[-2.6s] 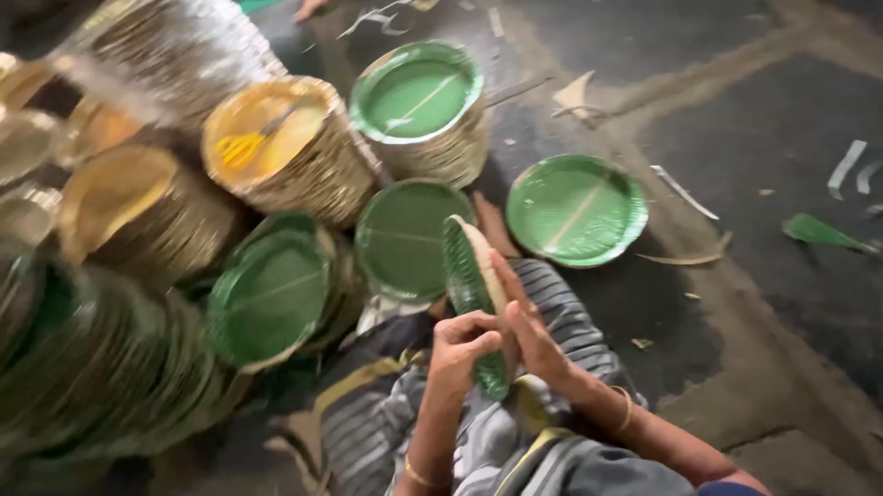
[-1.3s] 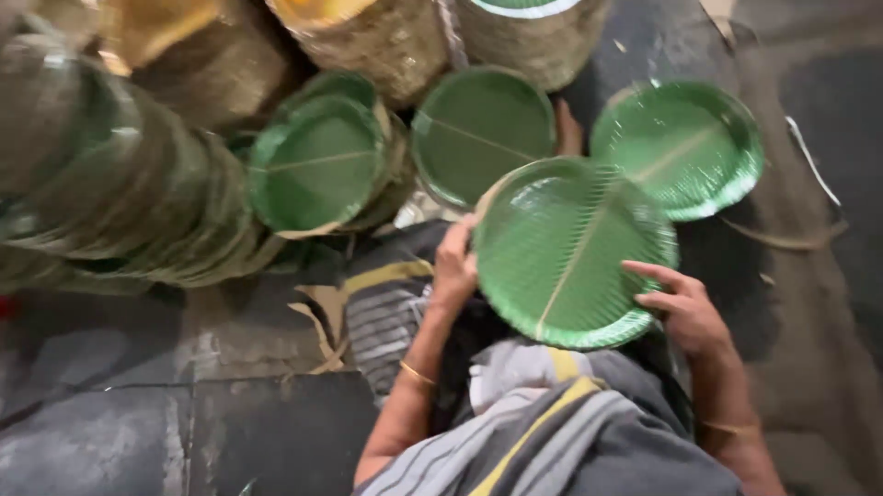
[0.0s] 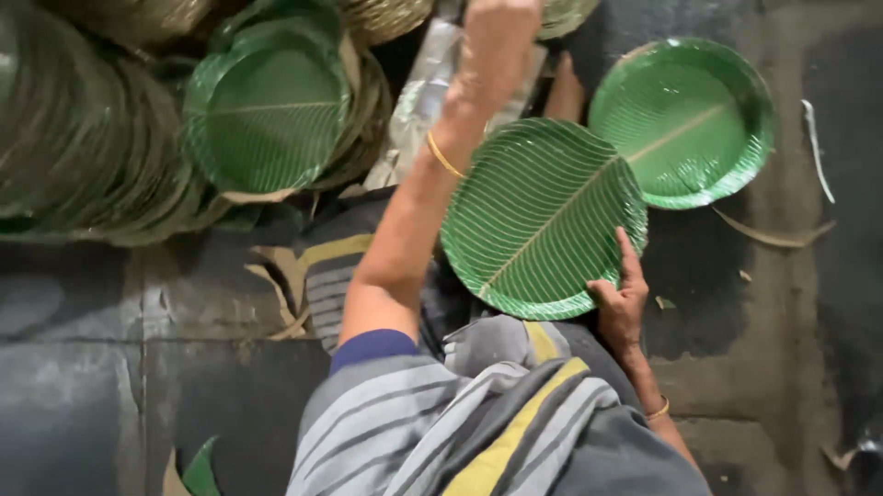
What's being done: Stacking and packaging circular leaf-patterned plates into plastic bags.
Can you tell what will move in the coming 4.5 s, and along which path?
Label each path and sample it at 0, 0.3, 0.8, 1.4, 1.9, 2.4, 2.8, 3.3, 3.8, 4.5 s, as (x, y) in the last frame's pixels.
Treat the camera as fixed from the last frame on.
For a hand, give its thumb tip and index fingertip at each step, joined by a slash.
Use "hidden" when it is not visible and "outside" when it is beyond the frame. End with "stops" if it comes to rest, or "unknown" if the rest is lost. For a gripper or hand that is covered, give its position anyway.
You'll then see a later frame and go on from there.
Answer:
stack of green leaf-patterned plates: (544, 218) (539, 218) (538, 225) (549, 206) (532, 204) (562, 193) (551, 193) (563, 197) (564, 212) (509, 237)
green leaf-patterned plate: (268, 113) (259, 134) (350, 145) (481, 214) (261, 96) (286, 141) stops
left hand: (521, 25)/(525, 21) (392, 135)/(373, 105) (355, 191)/(358, 183) (504, 276)/(494, 273) (345, 170)/(323, 168) (600, 245)/(580, 184) (589, 222)/(572, 174) (599, 261)/(603, 200) (601, 256)/(586, 190) outside
right hand: (594, 285)/(615, 229) (595, 282)/(613, 226) (598, 269)/(608, 216) (525, 264)/(542, 228) (601, 260)/(590, 225) (631, 243)/(680, 199) (627, 219)/(637, 202) (641, 199)/(642, 202) (634, 256)/(666, 229) (560, 273)/(561, 256)

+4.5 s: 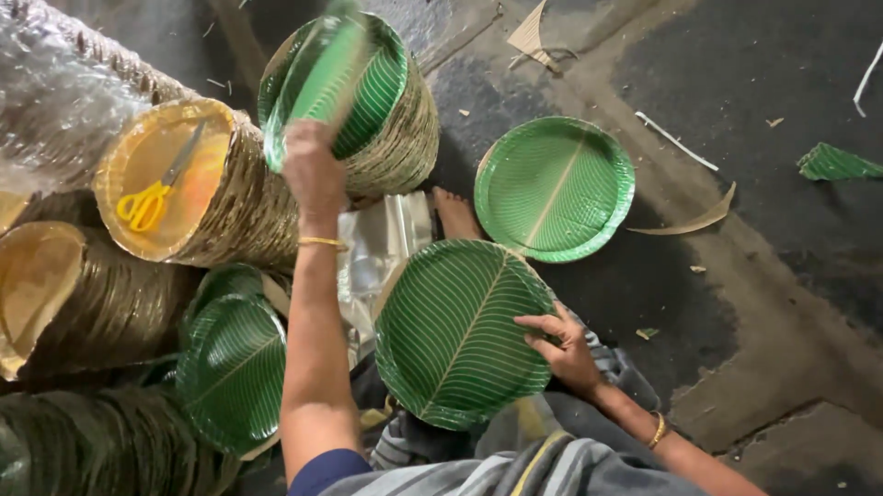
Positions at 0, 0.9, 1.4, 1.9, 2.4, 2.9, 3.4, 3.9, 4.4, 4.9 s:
stack of green leaf-patterned plates: (466, 331) (468, 332) (468, 329) (464, 344) (464, 350) (454, 353) (419, 339) (395, 342) (369, 345) (349, 353)
small bunch of green leaf-patterned plates: (328, 80) (322, 85) (252, 102) (450, 293) (450, 298) (439, 308) (374, 357) (360, 358) (335, 375) (332, 373)
left hand: (314, 147)/(306, 124) (359, 152)/(353, 145) (209, 132)/(208, 125) (536, 380)/(535, 350) (543, 384)/(537, 358) (532, 386)/(527, 359) (417, 388)/(410, 373) (401, 393)/(393, 381) (363, 411)/(351, 401) (379, 398)/(372, 381)
right hand: (528, 338)/(519, 323) (529, 339)/(521, 324) (533, 334)/(523, 317) (545, 303)/(542, 310) (547, 296)/(547, 306) (538, 299)/(538, 308) (415, 360)/(401, 329) (398, 414)/(376, 335) (376, 394)/(353, 337) (355, 402)/(330, 341)

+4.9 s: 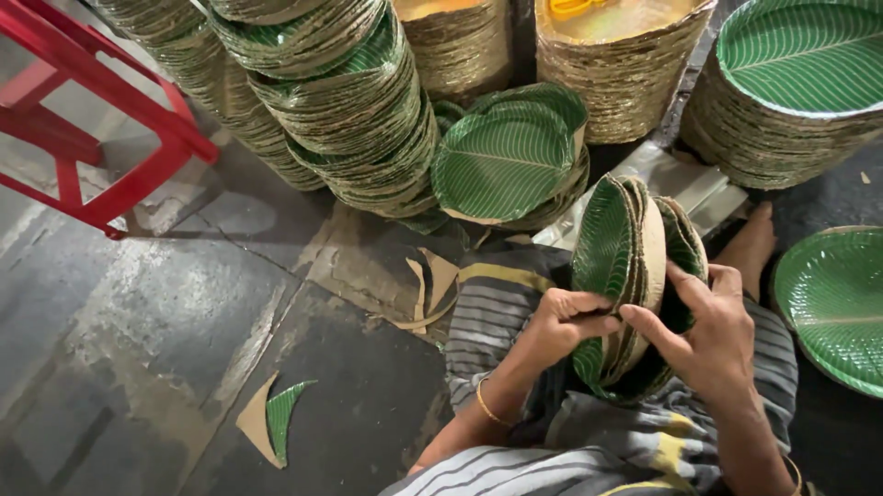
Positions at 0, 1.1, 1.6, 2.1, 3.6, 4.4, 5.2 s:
stack of green leaf-patterned plates: (673, 282) (688, 290) (685, 298) (691, 296) (695, 314) (701, 313) (704, 316)
small bunch of green leaf-patterned plates: (618, 273) (615, 268) (637, 277) (641, 275) (633, 281) (651, 276) (655, 277)
left hand: (615, 326)/(620, 310) (583, 302)/(590, 293) (614, 327)/(621, 314) (629, 342)/(631, 327) (599, 329)/(590, 325) (649, 362)/(644, 329) (653, 361)/(648, 335)
right hand: (627, 312)/(665, 257) (656, 304)/(685, 259) (660, 313)/(673, 270) (665, 314)/(676, 270) (658, 333)/(697, 273) (664, 325)/(694, 278) (677, 327)/(693, 282)

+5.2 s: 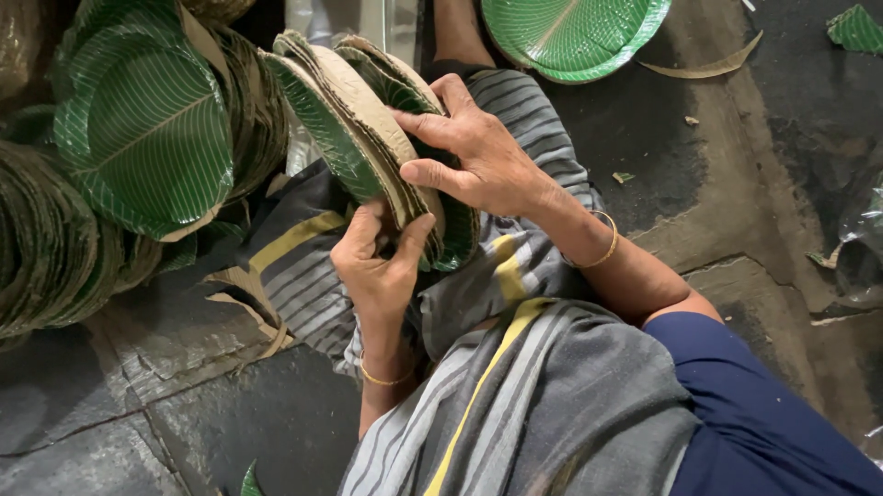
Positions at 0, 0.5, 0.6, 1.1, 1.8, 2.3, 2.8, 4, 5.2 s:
stack of green leaf-patterned plates: (421, 138) (418, 144) (420, 148) (401, 158) (569, 128) (576, 113) (572, 116) (545, 120) (526, 111)
small bunch of green leaf-patterned plates: (349, 141) (346, 142) (349, 142) (293, 168) (302, 71) hidden hidden hidden hidden
left hand: (425, 216)/(402, 196) (414, 216)/(401, 207) (407, 224)/(392, 209) (354, 266)/(343, 209) (379, 254)/(333, 216) (475, 123)/(435, 80) (482, 142)/(466, 125) (243, 157)/(238, 173) (388, 79)/(388, 77)
right hand: (405, 178)/(388, 107) (406, 210)/(386, 115) (413, 215)/(389, 119) (398, 212)/(386, 113) (629, 130)/(628, 52) (638, 106)/(652, 46) (573, 112)/(628, 22) (476, 157)/(492, 78) (462, 163)/(479, 80)

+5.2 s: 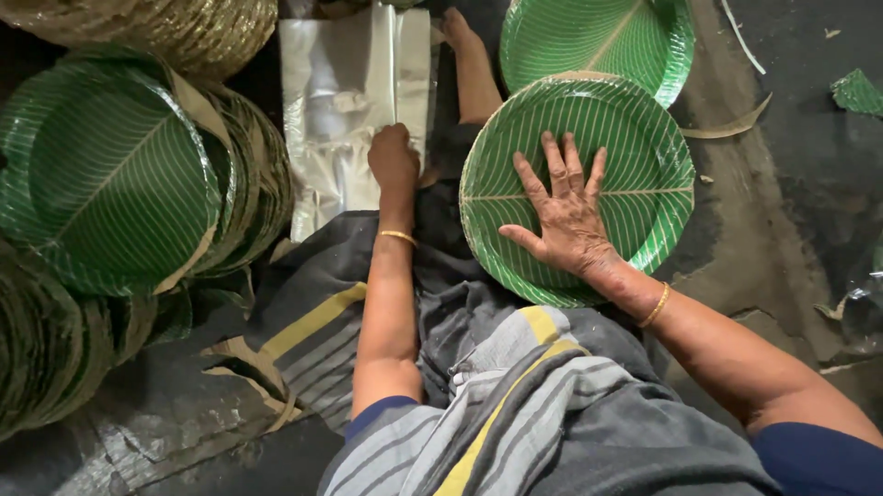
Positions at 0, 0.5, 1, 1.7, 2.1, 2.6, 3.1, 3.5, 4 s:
stack of green leaf-patterned plates: (577, 189) (599, 211) (615, 232) (699, 253) stops
clear plastic bag: (356, 117) (363, 109) (414, 128) (533, 134) (536, 149) (550, 144) (538, 150) (467, 187) (477, 179)
left hand: (406, 144)/(407, 142) (360, 120)/(355, 117) (390, 179)/(392, 168) (582, 257)/(570, 203) (571, 285)/(576, 230) (573, 279)/(578, 237) (551, 217)/(546, 210) (336, 176)/(350, 180) (386, 194)/(389, 180)
right hand: (499, 231)/(518, 154) (498, 233)/(508, 161) (494, 248)/(495, 179) (622, 141)/(611, 141) (601, 165)/(598, 166) (616, 177)/(608, 178) (556, 200)/(553, 207) (602, 197)/(601, 208) (577, 186)/(583, 185)

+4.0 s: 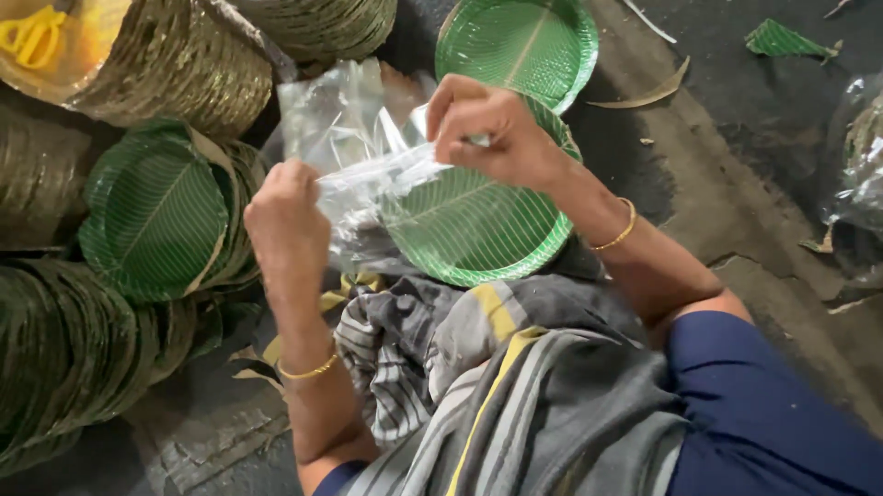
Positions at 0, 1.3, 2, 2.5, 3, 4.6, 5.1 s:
stack of green leaf-patterned plates: (480, 190) (480, 190) (480, 190) (480, 190) (522, 167) outside hidden
clear plastic bag: (379, 165) (414, 112) (435, 126) (456, 154) (499, 170) outside hidden
left hand: (314, 191)/(310, 178) (361, 197)/(356, 169) (356, 198)/(364, 200) (398, 236)/(377, 244) (403, 220)/(402, 230) (308, 262)/(296, 278) (355, 166)/(346, 160)
right hand: (449, 152)/(442, 148) (493, 100)/(490, 92) (540, 106)/(519, 94) (576, 124)/(570, 121) (627, 140)/(625, 135) outside (463, 232)/(473, 176)

